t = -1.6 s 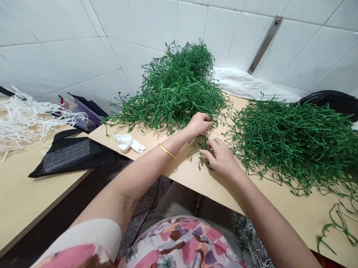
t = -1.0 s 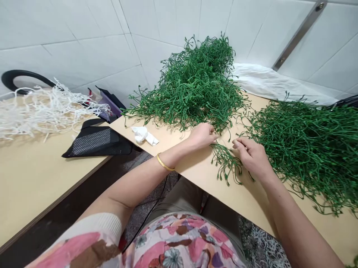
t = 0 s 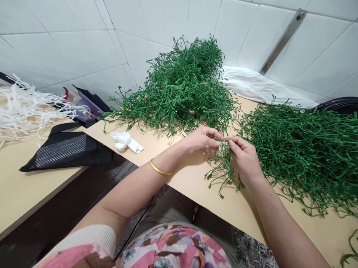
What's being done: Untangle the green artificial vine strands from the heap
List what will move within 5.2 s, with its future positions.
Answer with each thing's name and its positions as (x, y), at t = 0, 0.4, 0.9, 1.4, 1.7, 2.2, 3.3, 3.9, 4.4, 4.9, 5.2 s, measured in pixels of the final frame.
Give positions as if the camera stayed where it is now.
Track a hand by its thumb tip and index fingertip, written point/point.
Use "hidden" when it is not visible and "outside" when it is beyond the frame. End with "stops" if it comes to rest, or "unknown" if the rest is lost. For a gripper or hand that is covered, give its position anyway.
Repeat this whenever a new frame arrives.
small bunch of green artificial vine strands: (223, 164) (221, 166) (220, 164) (215, 161) (219, 164) (225, 162) (221, 164) (232, 176) (230, 172) (235, 165) (233, 162)
left hand: (222, 145)/(224, 142) (219, 148)/(223, 141) (222, 142)/(222, 140) (221, 137)/(219, 135) (225, 141)/(224, 138) (225, 145)/(221, 144) (221, 142)/(220, 141) (230, 163)/(239, 171) (230, 162)/(228, 165) (231, 156)/(236, 163) (237, 153)/(233, 160)
right hand: (228, 141)/(224, 143) (224, 142)/(223, 141) (233, 137)/(231, 139) (230, 145)/(228, 141) (233, 145)/(230, 150) (238, 142)/(236, 143) (239, 160)/(236, 164) (238, 179)/(235, 183) (235, 168)/(237, 171) (241, 162)/(239, 164) (244, 161)/(242, 163)

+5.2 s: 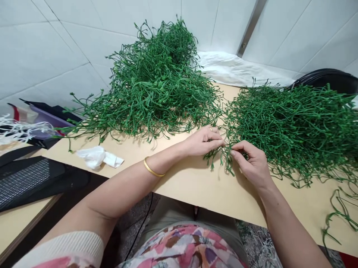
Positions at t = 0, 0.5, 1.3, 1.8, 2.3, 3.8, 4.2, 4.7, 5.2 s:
small bunch of green artificial vine strands: (223, 155) (223, 159) (223, 159) (221, 157) (224, 153) (213, 162) (213, 157) (189, 118) (196, 129)
left hand: (225, 145)/(222, 153) (227, 153)/(226, 155) (220, 149)/(219, 154) (225, 149)/(223, 155) (223, 144)/(223, 148) (226, 157)/(227, 161) (229, 151)/(229, 153) (191, 93)/(193, 100) (208, 113)/(206, 120)
right hand: (233, 152)/(232, 154) (230, 151)/(229, 153) (225, 150)/(225, 155) (234, 145)/(233, 150) (231, 146)/(227, 143) (227, 151)/(229, 162) (235, 143)/(239, 159) (247, 136)/(245, 133) (228, 129)/(229, 122)

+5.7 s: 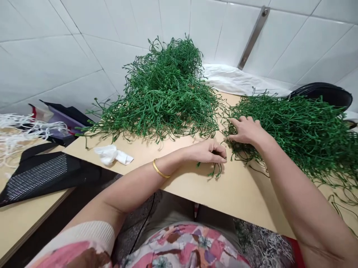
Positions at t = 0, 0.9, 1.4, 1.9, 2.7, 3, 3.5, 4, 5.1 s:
small bunch of green artificial vine strands: (215, 165) (217, 160) (215, 143) (218, 149) (219, 147) (218, 147) (221, 147) (222, 147) (221, 152)
left hand: (228, 164)/(225, 165) (221, 137)/(217, 143) (219, 117)/(221, 121) (217, 138)/(216, 136) (221, 135)/(214, 137) (220, 139)/(217, 134) (220, 142)/(219, 137) (218, 136)/(216, 132) (220, 145)/(221, 141)
right hand: (226, 137)/(231, 123) (224, 157)/(222, 158) (221, 142)/(219, 145) (224, 146)/(223, 137) (226, 143)/(224, 142) (226, 142)/(220, 144) (226, 143)/(225, 140) (227, 141)/(226, 142) (227, 141)/(225, 147)

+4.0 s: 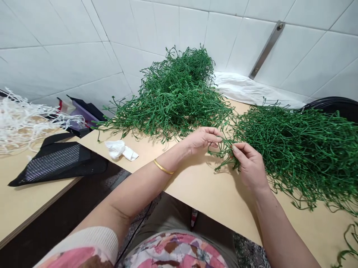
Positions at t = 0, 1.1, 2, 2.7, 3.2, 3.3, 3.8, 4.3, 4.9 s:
small bunch of green artificial vine strands: (226, 153) (225, 159) (223, 158) (219, 164) (224, 159) (225, 159) (218, 159) (218, 164) (212, 165)
left hand: (223, 142)/(222, 138) (224, 151)/(226, 147) (226, 142)/(222, 143) (229, 145)/(223, 146) (235, 141)/(234, 152) (234, 144)/(232, 153) (227, 148)/(225, 143) (227, 150)/(222, 148) (227, 153)/(228, 154)
right hand: (233, 148)/(231, 149) (232, 148)/(230, 153) (232, 148)/(229, 152) (227, 150)/(223, 149) (223, 149)/(234, 146) (226, 148)/(232, 145) (231, 146)/(232, 144) (230, 146)/(228, 143) (230, 149)/(227, 154)

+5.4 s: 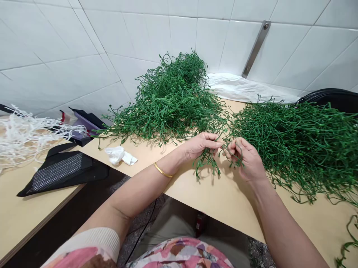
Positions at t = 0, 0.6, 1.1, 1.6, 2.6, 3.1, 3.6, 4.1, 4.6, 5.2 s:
small bunch of green artificial vine strands: (207, 160) (208, 162) (204, 169) (209, 163) (213, 156) (214, 159) (210, 158) (210, 157) (204, 162) (210, 155)
left hand: (224, 147)/(221, 148) (225, 149)/(218, 152) (222, 161)/(221, 162) (224, 147)/(222, 147) (221, 141)/(219, 139) (222, 148)/(222, 143) (223, 146)/(220, 143) (221, 148)/(221, 140) (225, 150)/(217, 150) (224, 144)/(217, 144)
right hand: (236, 139)/(234, 149) (222, 148)/(218, 151) (233, 155)/(230, 169) (275, 129)/(265, 140) (221, 149)/(223, 151) (224, 145)/(220, 145) (226, 146)/(222, 144) (223, 146)/(219, 148) (225, 148)/(223, 154) (241, 135)/(239, 144)

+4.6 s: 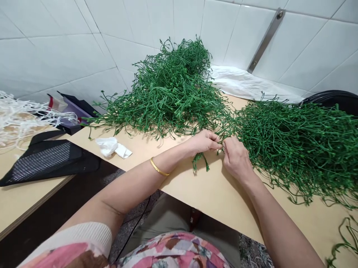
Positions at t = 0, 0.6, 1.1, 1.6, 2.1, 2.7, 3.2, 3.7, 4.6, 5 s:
small bunch of green artificial vine strands: (203, 159) (210, 152) (212, 155) (214, 157) (215, 155) (211, 158) (207, 161) (210, 164) (209, 147) (212, 150)
left hand: (226, 148)/(217, 148) (226, 142)/(218, 141) (223, 144)/(221, 141) (226, 147)/(221, 143) (222, 146)/(219, 141) (221, 149)/(222, 144) (229, 139)/(220, 146) (232, 137)/(223, 145) (221, 131)/(220, 131) (222, 131)/(221, 131)
right hand: (225, 146)/(224, 152) (245, 133)/(241, 142) (223, 142)/(224, 144) (227, 145)/(230, 145) (228, 144)/(230, 143) (226, 145)/(230, 147) (225, 144)/(224, 146) (232, 139)/(234, 148) (272, 134)/(280, 125) (225, 146)/(220, 148)

